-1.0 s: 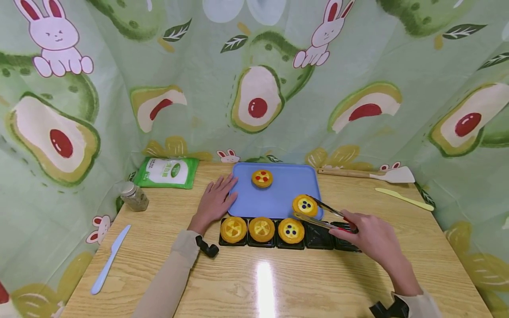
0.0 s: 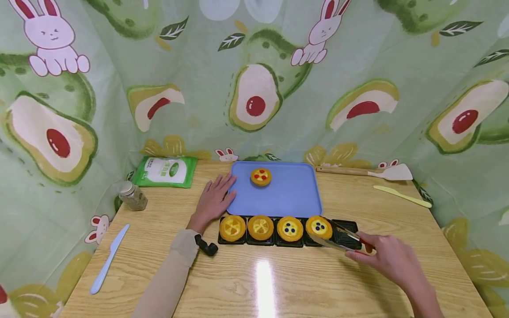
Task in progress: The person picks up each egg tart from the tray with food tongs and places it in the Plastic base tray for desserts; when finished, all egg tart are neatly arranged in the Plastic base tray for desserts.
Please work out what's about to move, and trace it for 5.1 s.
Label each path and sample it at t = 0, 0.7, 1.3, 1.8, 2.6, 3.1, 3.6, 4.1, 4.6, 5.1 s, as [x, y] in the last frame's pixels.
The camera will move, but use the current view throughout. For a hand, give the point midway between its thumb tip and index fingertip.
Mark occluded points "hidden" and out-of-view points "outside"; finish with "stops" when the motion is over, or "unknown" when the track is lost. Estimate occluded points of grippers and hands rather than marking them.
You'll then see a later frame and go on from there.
metal food tongs with red handle: [343, 239] [342, 230] [332, 214] [318, 207] [299, 194] [291, 187] [282, 181] [280, 180] stops
right hand: [348, 248] [349, 240] [339, 225] [327, 220] [308, 206] [301, 198] [294, 192] [290, 189] [287, 188] [285, 187]

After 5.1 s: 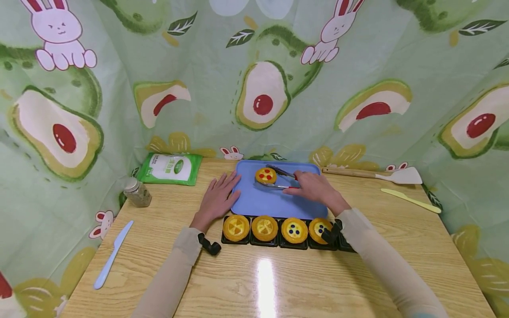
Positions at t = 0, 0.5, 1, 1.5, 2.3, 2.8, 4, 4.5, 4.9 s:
metal food tongs with red handle: [283, 180] [283, 181] [284, 183] [289, 186] [306, 199] [324, 210] [378, 249] [377, 248] [382, 238]
egg tart with red fruit pieces: [266, 176] [266, 175] [266, 179] [270, 180] [285, 191] [305, 200] [355, 232] stops
right hand: [290, 188] [291, 188] [293, 190] [298, 193] [315, 208] [335, 222] [388, 265] [385, 264] [388, 256]

